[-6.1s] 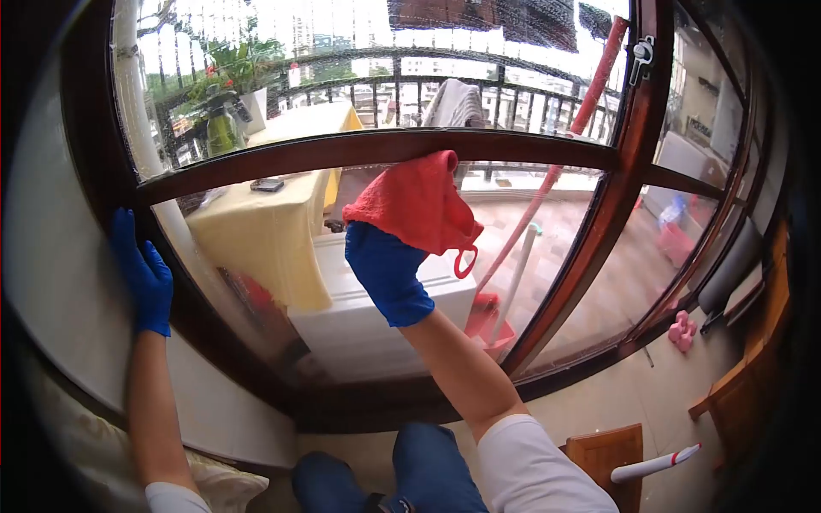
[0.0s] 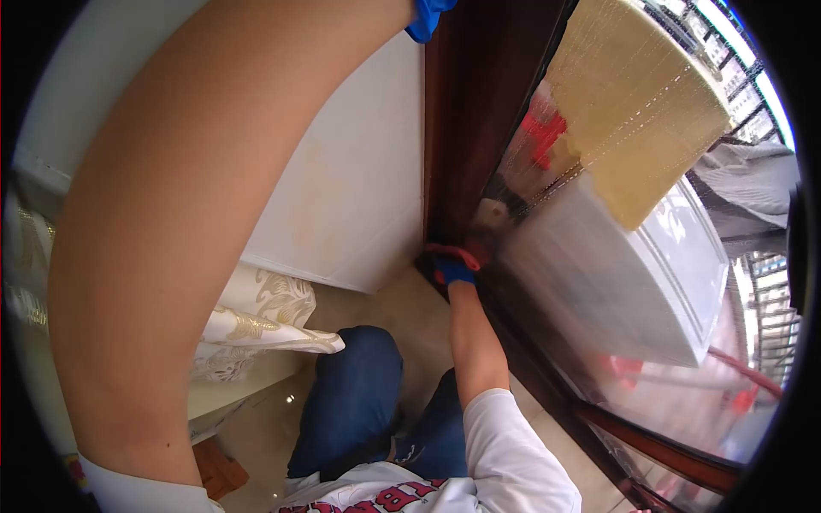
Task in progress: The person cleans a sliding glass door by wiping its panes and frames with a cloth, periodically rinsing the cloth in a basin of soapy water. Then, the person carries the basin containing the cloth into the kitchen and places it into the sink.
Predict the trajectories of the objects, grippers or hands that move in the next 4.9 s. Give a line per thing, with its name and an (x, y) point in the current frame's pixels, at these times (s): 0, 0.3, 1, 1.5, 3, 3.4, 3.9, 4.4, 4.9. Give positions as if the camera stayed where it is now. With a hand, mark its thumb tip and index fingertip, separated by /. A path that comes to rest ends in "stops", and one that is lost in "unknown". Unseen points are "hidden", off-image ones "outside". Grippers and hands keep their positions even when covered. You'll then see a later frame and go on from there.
red cleaning cloth: hidden (481, 282) (605, 439) hidden hidden (507, 299) (712, 421) hidden (602, 407)

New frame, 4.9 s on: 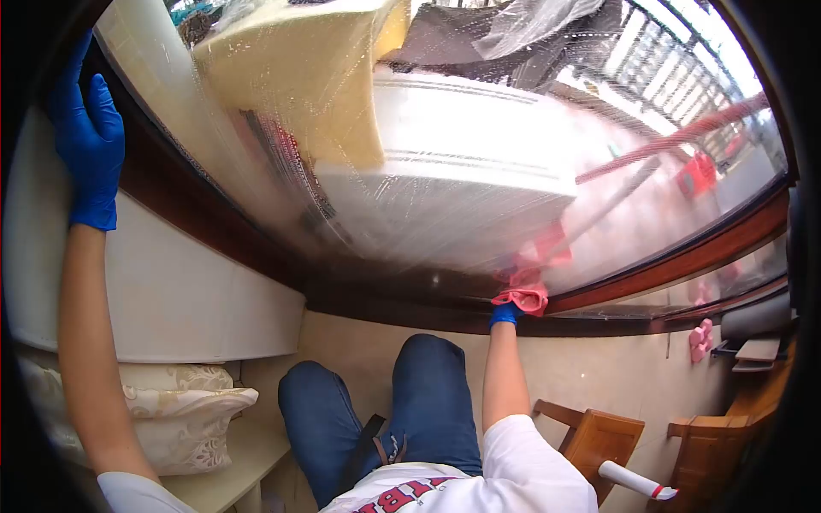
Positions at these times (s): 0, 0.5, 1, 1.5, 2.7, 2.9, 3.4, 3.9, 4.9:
red cleaning cloth: (523, 299) (331, 278) (374, 447) hidden hidden hidden hidden hidden hidden
right hand: (529, 276)/(546, 280) (309, 277)/(315, 271) (356, 470)/(340, 432) unknown

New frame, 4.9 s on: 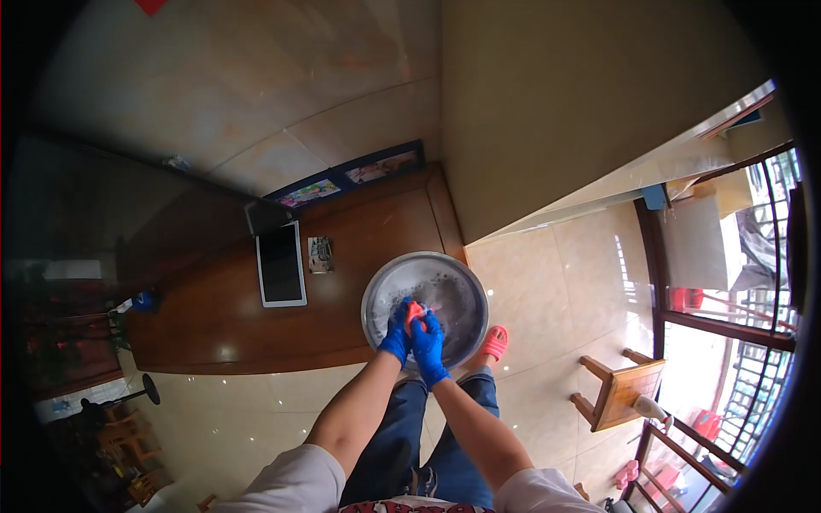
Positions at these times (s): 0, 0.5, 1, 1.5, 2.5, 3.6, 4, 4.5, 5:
red cleaning cloth: (414, 314) (421, 321) (427, 323) (434, 308) (431, 325) (416, 332) (414, 323) (423, 335) (495, 414)
left hand: (404, 301)/(421, 301) (402, 304)/(402, 310) (416, 324)/(415, 313) (419, 300)/(429, 311) (425, 313)/(443, 327) (428, 332)/(427, 337) (411, 307)/(418, 316) (403, 316)/(419, 309) (483, 392)/(494, 388)
right hand: (414, 319)/(418, 309) (440, 309)/(451, 307) (432, 320)/(440, 313) (429, 322)/(428, 309) (452, 302)/(431, 301) (415, 304)/(416, 312) (427, 326)/(426, 321) (448, 318)/(434, 329) (513, 435)/(511, 418)

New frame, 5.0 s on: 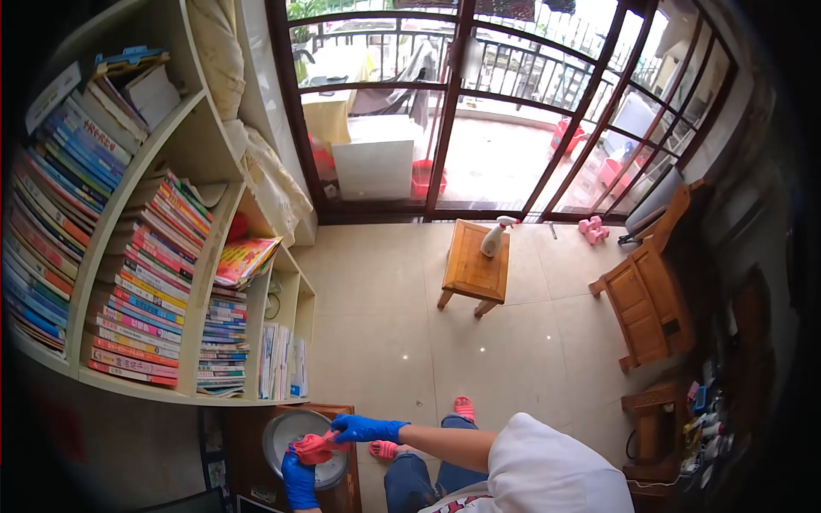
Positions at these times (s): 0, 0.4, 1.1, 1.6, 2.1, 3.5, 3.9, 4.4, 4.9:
red cleaning cloth: (317, 446) (507, 378) (619, 235) (636, 182) (636, 138) (645, 138) (649, 145) (647, 144) (603, 111)
sliding glass door with red-brown frame: (645, 109) (645, 109) (645, 109) (645, 109) (645, 109) (650, 102) (652, 101) (662, 95) (650, 85)
left hand: (294, 449)/(300, 441) (471, 382)/(469, 370) (625, 231)/(625, 234) (618, 149)/(616, 151) (617, 118)/(610, 114) (618, 113)/(609, 108) (631, 119)/(623, 113) (642, 118)/(635, 114) (593, 126)/(586, 129)
right hand: (334, 441)/(334, 435) (531, 360)/(525, 359) (622, 233)/(609, 227) (644, 180)/(635, 175) (641, 139)/(638, 135) (647, 138)/(645, 137) (653, 145)/(652, 145) (642, 135)/(637, 133) (602, 107)/(595, 108)

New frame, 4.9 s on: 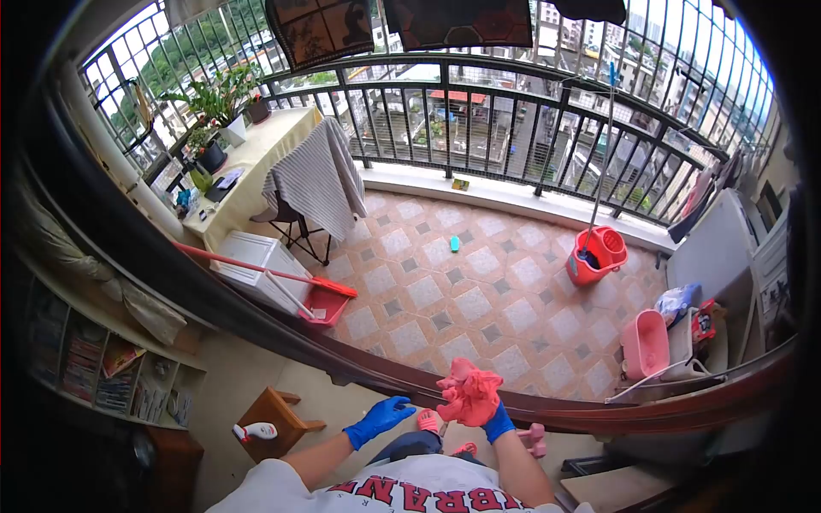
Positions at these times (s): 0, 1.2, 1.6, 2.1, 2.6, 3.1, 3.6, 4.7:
red cleaning cloth: (470, 392) (384, 184) (256, 196) (92, 149) hidden (126, 143) (99, 128) (206, 219)
left hand: (415, 411)/(409, 400) (402, 387)/(391, 403) (381, 365)/(373, 388) (359, 350)/(367, 373) (337, 353)/(349, 382) (338, 353)/(363, 395) (334, 345)/(362, 382) (338, 353)/(354, 386)
right hand: (468, 383)/(453, 373) (375, 174)/(369, 185) (257, 191)/(243, 196) (97, 185)/(80, 158) unknown

